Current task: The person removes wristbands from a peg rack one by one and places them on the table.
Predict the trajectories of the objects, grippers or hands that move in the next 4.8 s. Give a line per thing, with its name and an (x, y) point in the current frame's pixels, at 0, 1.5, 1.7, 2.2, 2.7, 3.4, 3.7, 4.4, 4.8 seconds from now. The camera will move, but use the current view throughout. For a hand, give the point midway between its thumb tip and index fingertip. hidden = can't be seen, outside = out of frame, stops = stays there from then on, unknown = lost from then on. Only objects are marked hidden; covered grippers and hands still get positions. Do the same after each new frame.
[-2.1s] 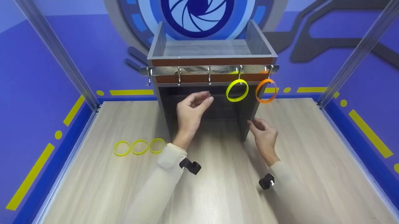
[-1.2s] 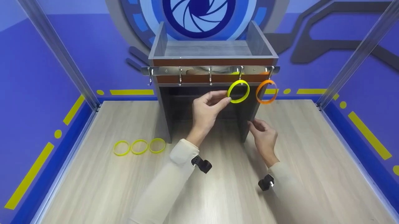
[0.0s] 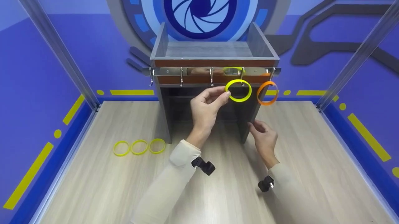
yellow wristband: (238, 90) (192, 117) (184, 123) (170, 139) (160, 152) (156, 161) stops
left hand: (230, 94) (185, 121) (177, 127) (163, 142) (154, 155) (150, 162) (148, 164) (148, 163) (149, 154)

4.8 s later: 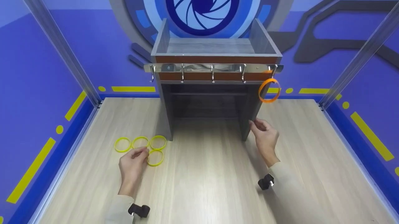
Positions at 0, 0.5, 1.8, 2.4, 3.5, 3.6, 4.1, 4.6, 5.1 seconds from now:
left hand: (150, 151) (163, 133) (207, 108) (223, 103) (247, 93) (249, 93) (256, 91) (261, 90) (263, 92)

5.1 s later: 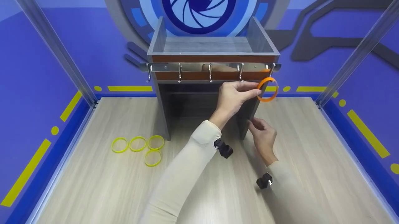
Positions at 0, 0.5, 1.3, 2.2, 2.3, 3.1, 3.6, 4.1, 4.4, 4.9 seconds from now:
orange wristband: (267, 89) (268, 89) (268, 89) (262, 94) (260, 95) (232, 103) (210, 115) (187, 127) (173, 134) (150, 142)
left hand: (261, 91) (260, 89) (260, 88) (254, 93) (251, 95) (224, 105) (204, 117) (182, 129) (168, 135) (145, 144)

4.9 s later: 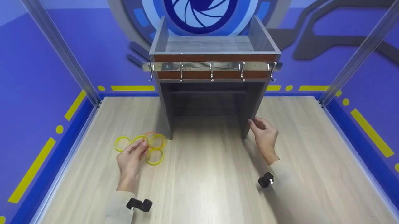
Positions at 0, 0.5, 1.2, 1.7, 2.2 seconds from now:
orange wristband: (153, 141) (141, 149) (136, 157) stops
left hand: (148, 143) (135, 152) (131, 160) stops

